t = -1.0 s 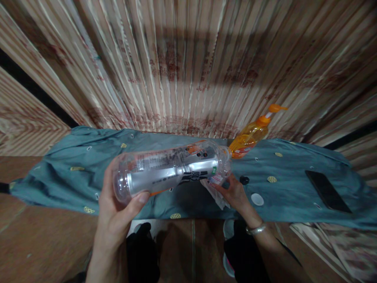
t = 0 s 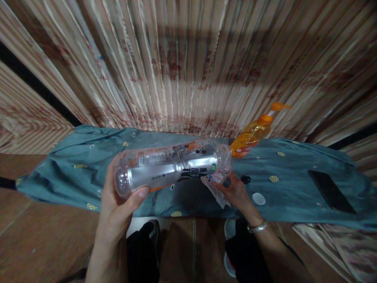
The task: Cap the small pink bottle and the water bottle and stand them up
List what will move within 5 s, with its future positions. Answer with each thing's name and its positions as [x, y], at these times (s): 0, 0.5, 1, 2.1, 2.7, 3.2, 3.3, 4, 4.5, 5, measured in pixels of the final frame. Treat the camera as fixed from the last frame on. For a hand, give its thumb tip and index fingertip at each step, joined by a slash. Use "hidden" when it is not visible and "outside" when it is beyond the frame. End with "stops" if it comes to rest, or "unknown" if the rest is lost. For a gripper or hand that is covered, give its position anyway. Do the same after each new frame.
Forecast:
left hand: [146, 184]/[127, 153] [145, 184]/[126, 154] [145, 186]/[122, 152] [155, 193]/[123, 152] [154, 190]/[123, 152] [153, 191]/[120, 151] [153, 191]/[120, 151] [152, 192]/[114, 150] [150, 192]/[123, 155] [152, 193]/[124, 155]

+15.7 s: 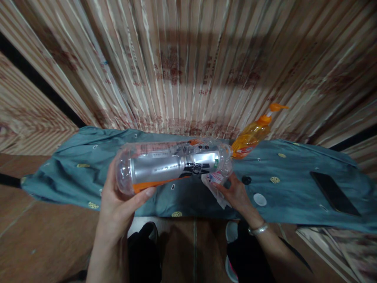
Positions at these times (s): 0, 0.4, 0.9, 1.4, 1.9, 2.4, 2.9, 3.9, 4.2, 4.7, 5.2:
left hand: [157, 186]/[128, 148] [157, 187]/[128, 149] [157, 187]/[131, 149] [159, 180]/[133, 143] [156, 175]/[137, 141] [157, 177]/[136, 145] [157, 182]/[132, 146] [160, 182]/[134, 145] [161, 180]/[135, 145] stops

